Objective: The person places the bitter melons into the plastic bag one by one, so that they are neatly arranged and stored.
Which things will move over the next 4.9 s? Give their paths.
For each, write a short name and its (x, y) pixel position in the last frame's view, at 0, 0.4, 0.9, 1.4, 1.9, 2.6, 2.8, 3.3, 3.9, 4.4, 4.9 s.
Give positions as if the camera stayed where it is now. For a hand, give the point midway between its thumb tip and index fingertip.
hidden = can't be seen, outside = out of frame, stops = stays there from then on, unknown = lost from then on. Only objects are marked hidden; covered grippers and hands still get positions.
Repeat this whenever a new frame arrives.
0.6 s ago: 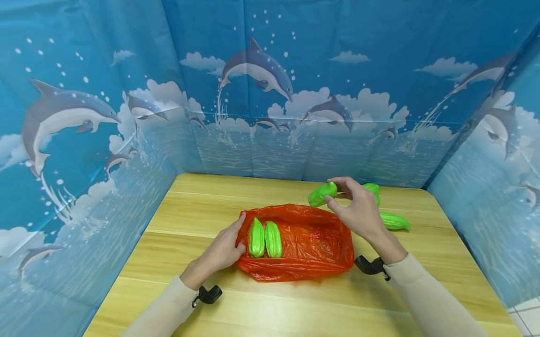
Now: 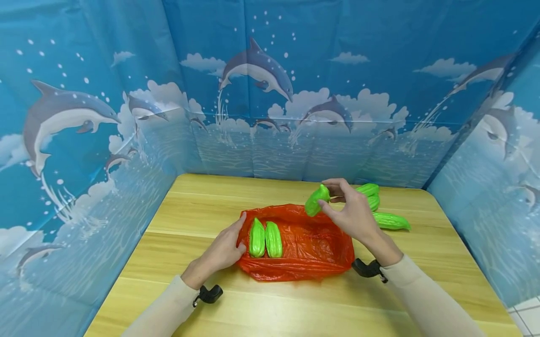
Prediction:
green bitter melon: (317, 200) (311, 206) (306, 210) (303, 216) (298, 223) (294, 231) (294, 233) (294, 236) (289, 239) stops
right hand: (329, 192) (322, 196) (316, 197) (309, 201) (303, 206) (297, 213) (297, 215) (295, 219) (299, 224) (300, 224) (303, 222)

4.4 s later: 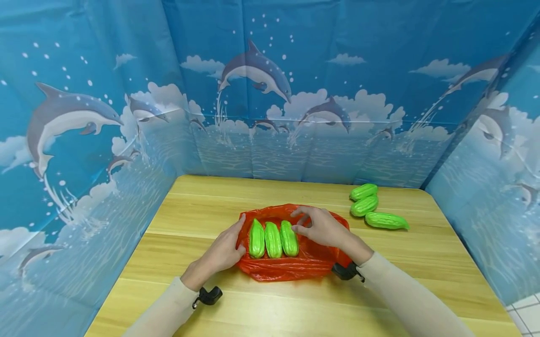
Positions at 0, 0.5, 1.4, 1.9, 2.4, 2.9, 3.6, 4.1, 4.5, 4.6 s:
right hand: (300, 224) (302, 221) (314, 215) (322, 212) (332, 206) (345, 201) (363, 203) (375, 205) (381, 208) (382, 209)

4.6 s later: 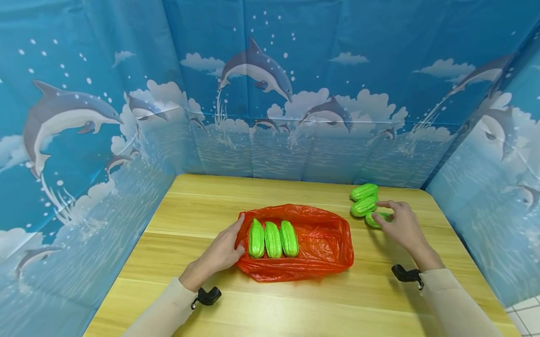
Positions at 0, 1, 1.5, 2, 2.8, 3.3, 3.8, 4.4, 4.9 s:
green bitter melon: (381, 220) (389, 222) (389, 225) (388, 225) (386, 225) (385, 228) (378, 226) (368, 227) (357, 223)
right hand: (383, 209) (385, 217) (387, 222) (391, 218) (395, 219) (394, 221) (387, 221) (376, 219) (365, 214)

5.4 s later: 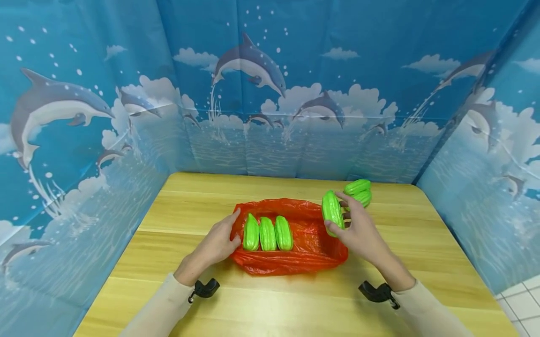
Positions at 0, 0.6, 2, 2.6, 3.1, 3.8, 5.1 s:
green bitter melon: (332, 213) (313, 221) (305, 237) stops
right hand: (338, 207) (317, 214) (312, 227) (315, 220) (325, 206) (350, 192) (364, 194)

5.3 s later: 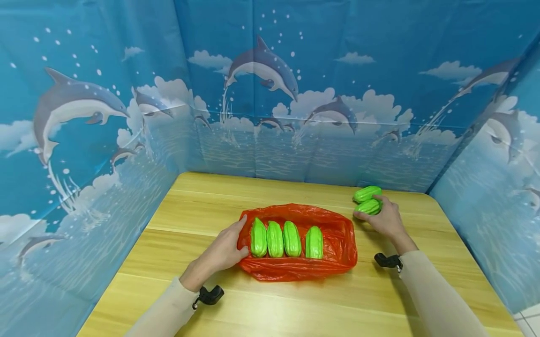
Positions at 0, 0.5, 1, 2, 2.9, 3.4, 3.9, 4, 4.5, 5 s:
green bitter melon: (368, 207) (368, 209) (368, 208) (363, 206) (349, 205) (338, 208) (325, 215) (323, 216) (314, 220) (308, 224)
right hand: (375, 203) (375, 203) (373, 202) (369, 198) (352, 200) (340, 204) (329, 209) (327, 210) (317, 215) (312, 218)

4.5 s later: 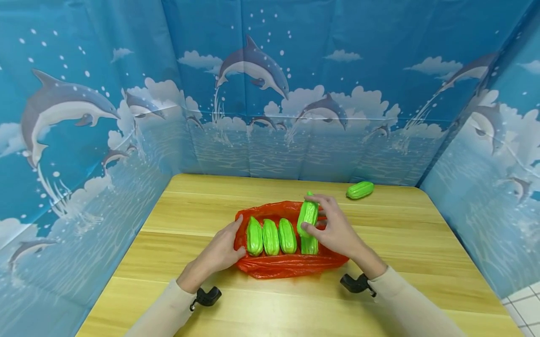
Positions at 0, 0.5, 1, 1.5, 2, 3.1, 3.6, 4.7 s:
green bitter melon: (308, 216) (302, 220) (296, 225) (289, 228) (285, 231) (279, 231) stops
right hand: (311, 211) (306, 214) (298, 219) (291, 225) (286, 225) (303, 210) (318, 201) (351, 187)

